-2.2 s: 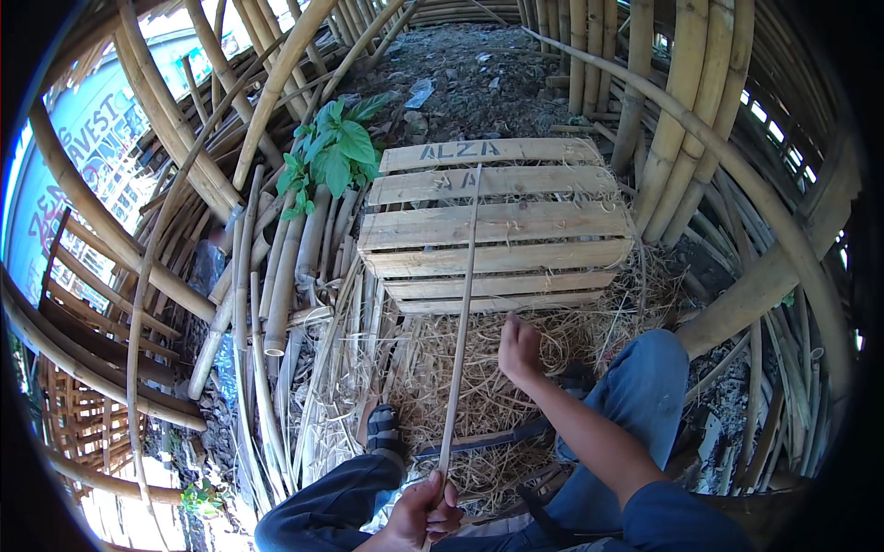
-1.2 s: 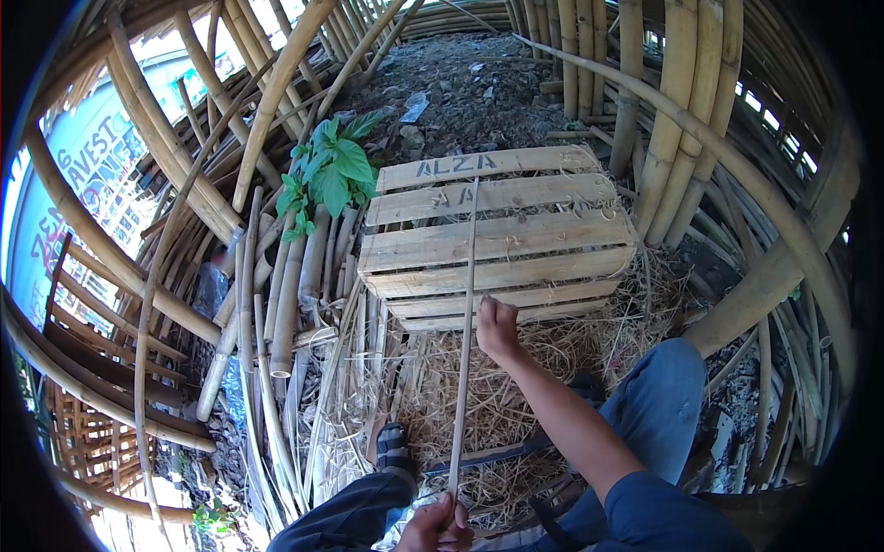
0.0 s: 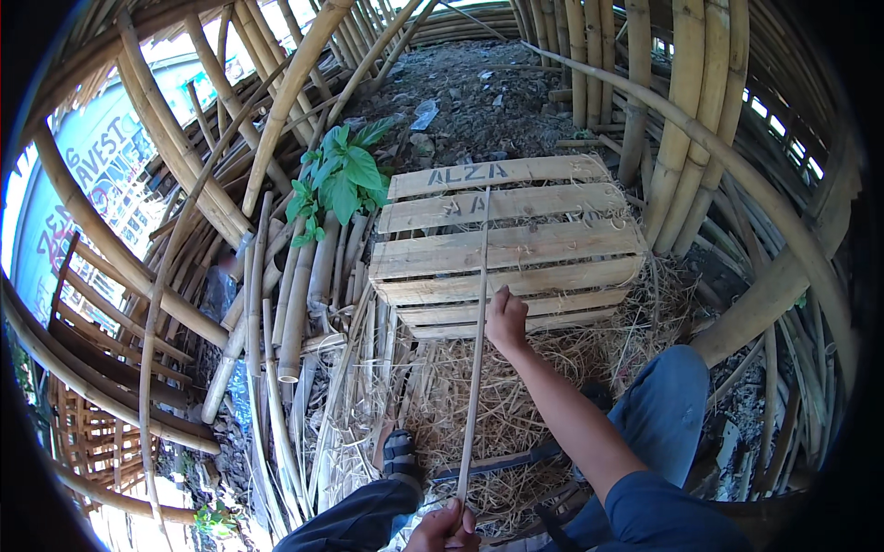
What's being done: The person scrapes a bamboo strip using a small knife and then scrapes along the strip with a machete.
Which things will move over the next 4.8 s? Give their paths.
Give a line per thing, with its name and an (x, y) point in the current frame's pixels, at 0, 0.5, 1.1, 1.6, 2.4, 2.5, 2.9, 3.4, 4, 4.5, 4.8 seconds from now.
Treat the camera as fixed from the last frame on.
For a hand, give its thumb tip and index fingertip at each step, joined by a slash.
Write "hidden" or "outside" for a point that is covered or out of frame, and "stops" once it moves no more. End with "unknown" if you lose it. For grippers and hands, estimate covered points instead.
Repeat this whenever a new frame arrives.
thin bamboo strip: (477, 366) (475, 385) (475, 386) (472, 405) (467, 405) (469, 406) (473, 397) (480, 373) stops
machete with dark handle: (501, 464) (501, 464) (501, 464) (504, 468) (604, 326) (588, 347) (415, 457) (411, 476) (397, 486) (405, 448) (405, 432)
small knife with green handle: (501, 288) (580, 375) (619, 376) (618, 385) stops
left hand: (445, 497)/(468, 516) (454, 493)/(477, 508) (462, 499)/(462, 499) (462, 496)/(455, 492) (459, 490)/(474, 488) (461, 485)/(475, 483) (461, 474)/(479, 480) (475, 488)/(487, 494) (465, 491)/(477, 503) (469, 488)/(481, 500) (472, 485)/(484, 499)
right hand: (506, 286)/(498, 307) (571, 376)/(576, 389) (587, 389)/(602, 384) (543, 450)/(541, 439) (658, 360)/(669, 352) (630, 365)/(641, 357) (516, 413)/(524, 433) (492, 465)/(498, 469) (489, 470)/(497, 474) (508, 433)/(509, 438) (504, 442)/(508, 449)

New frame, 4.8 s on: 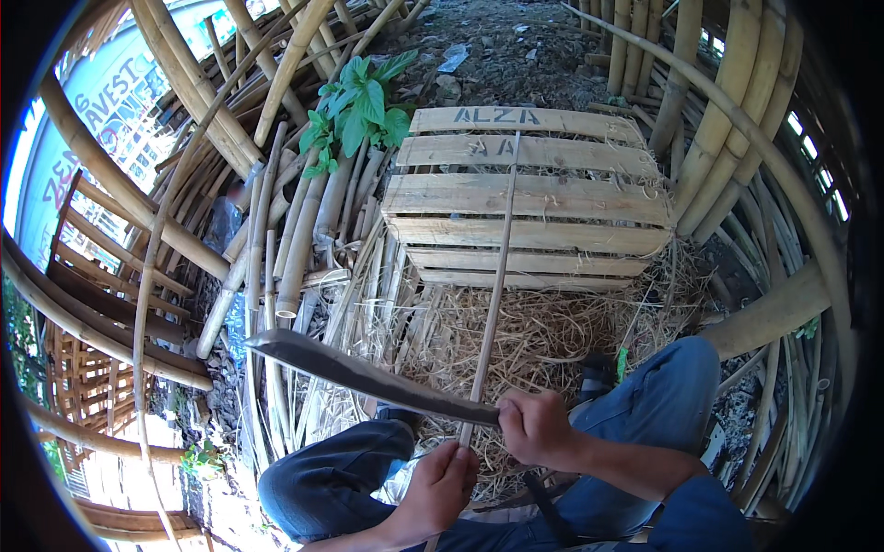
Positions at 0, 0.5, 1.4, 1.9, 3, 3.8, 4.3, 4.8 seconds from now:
thin bamboo strip: (489, 331) (487, 333) (486, 320) (493, 311) (488, 304) stops
machete with dark handle: (412, 395) (411, 389) (457, 391) (476, 301) (536, 228) (533, 295) (560, 246) (580, 220)
left hand: (466, 449)/(477, 466) (460, 453)/(470, 471) (458, 444)/(468, 460) (451, 439)/(463, 457) (451, 437)/(458, 454) (450, 433)/(457, 447) stops
right hand: (504, 406)/(507, 414) (516, 382)/(523, 391) (529, 346)/(533, 357) (544, 297)/(552, 305) (570, 258)/(573, 269) (565, 287)/(568, 294) (591, 272)/(593, 283) (603, 269)/(605, 284)

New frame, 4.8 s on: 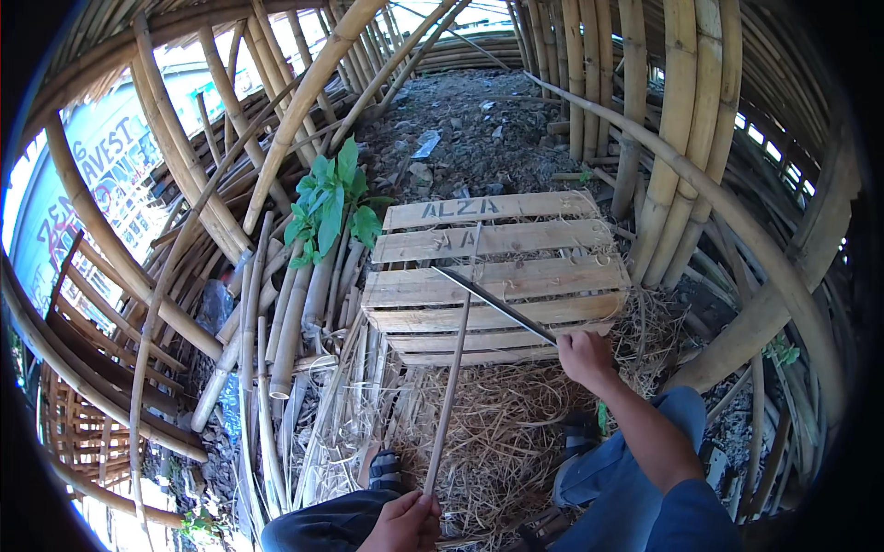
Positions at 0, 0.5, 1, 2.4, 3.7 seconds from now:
thin bamboo strip: (453, 377) (455, 375) (462, 377) (465, 401) (462, 398)
machete with dark handle: (508, 312) (530, 292) (517, 322) (414, 454) (466, 389)
left hand: (431, 486)/(439, 501) (430, 487)/(438, 502) (443, 493)/(449, 503) (449, 497)/(463, 515) (440, 495)/(454, 514)
right hand: (568, 335)/(572, 349) (576, 320)/(581, 334) (529, 366)/(547, 365) (489, 454)/(494, 437) (529, 404)/(537, 390)

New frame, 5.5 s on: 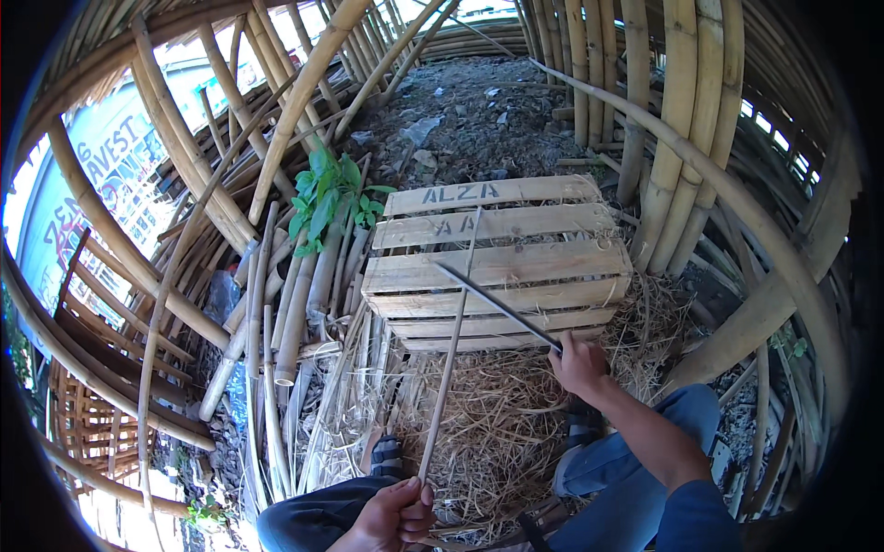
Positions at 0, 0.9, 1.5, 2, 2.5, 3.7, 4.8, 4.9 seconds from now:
machete with dark handle: (511, 313) (514, 300) (517, 300) (518, 294) (530, 276) (523, 276) (493, 314) (489, 317)
right hand: (554, 356)/(563, 344) (554, 346)/(569, 335) (555, 348)/(569, 336) (557, 339)/(572, 330) (577, 313)/(590, 302) (567, 306)/(578, 296) (547, 341)/(559, 331) (542, 347)/(556, 342)

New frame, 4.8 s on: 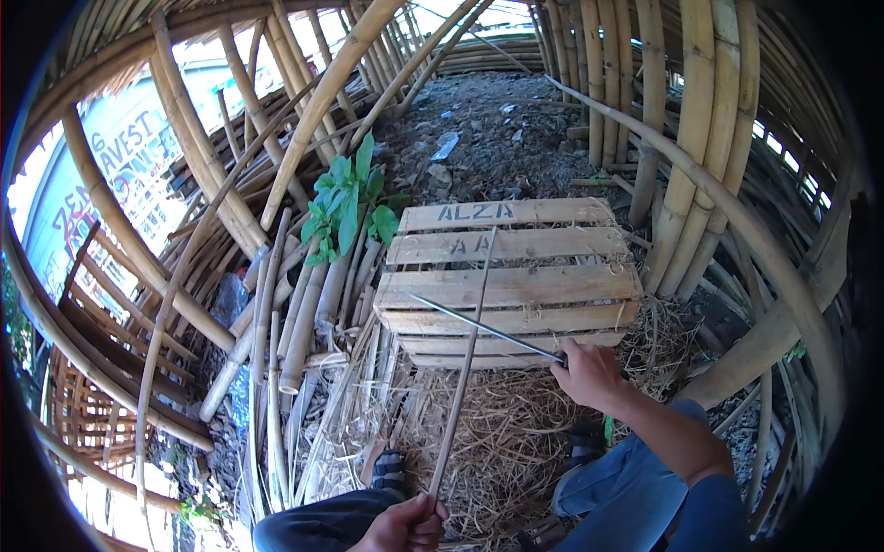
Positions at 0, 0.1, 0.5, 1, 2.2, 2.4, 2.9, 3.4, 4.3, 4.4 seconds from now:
thin bamboo strip: (464, 378) (464, 382) (467, 406) (464, 433) (476, 446) (479, 446) (479, 447) (476, 433) stops
machete with dark handle: (504, 335) (501, 337) (469, 411) (482, 384) (477, 511) (484, 510) (499, 492) (535, 433) (520, 460) (506, 508)
left hand: (423, 492)/(433, 513) (423, 492)/(436, 510) (436, 510)/(462, 520) (447, 521)/(469, 534) (469, 532)/(467, 541) (472, 532)/(469, 542) (465, 528)/(475, 536) stops
right hand: (556, 364)/(569, 354) (551, 369)/(565, 365) (511, 452)/(523, 453) (508, 463)/(506, 467) (539, 500)/(543, 497) (548, 494)/(552, 493) (572, 465)/(573, 466) (603, 452)/(615, 437) (580, 455)/(589, 452) (574, 492)/(579, 480)

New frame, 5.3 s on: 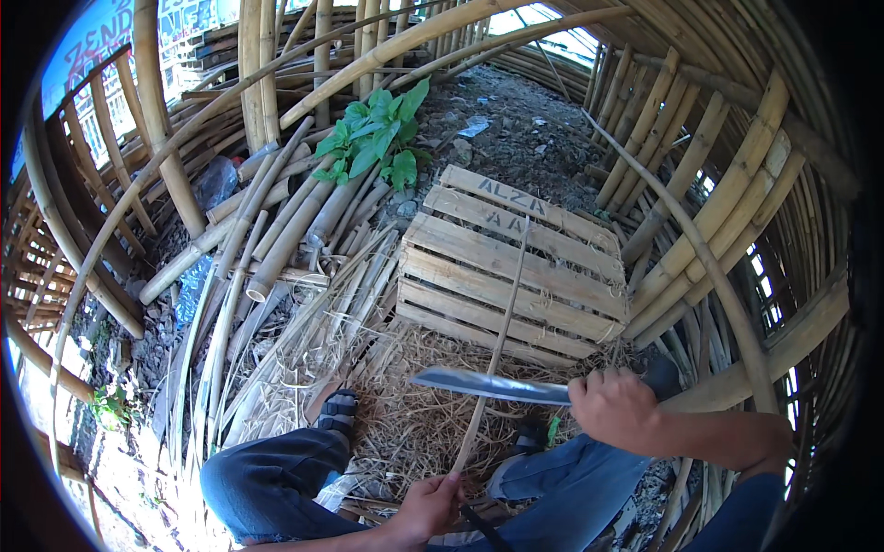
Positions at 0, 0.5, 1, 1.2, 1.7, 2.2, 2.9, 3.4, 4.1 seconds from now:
thin bamboo strip: (489, 378) (491, 373) (490, 371) (489, 368) (488, 364) (487, 360) (483, 355) (485, 351) (492, 342)
machete with dark handle: (532, 392) (525, 390) (541, 363) (517, 405) (511, 415) (517, 409) (550, 348) (533, 352) (543, 321)
left hand: (460, 470)/(470, 493) (457, 469)/(460, 494) (454, 476)/(456, 495) (449, 475)/(451, 494) (451, 471)/(458, 484) (445, 474)/(454, 483) (444, 477)/(448, 489) (437, 468)/(450, 476) (441, 463)/(444, 477)
right hand: (589, 395)/(593, 391) (583, 390)/(590, 385) (593, 371)/(597, 363) (579, 395)/(582, 387) (574, 392)/(578, 387) (578, 392)/(585, 386) (598, 349)/(605, 343) (575, 379)/(587, 375) (569, 354)/(577, 351)

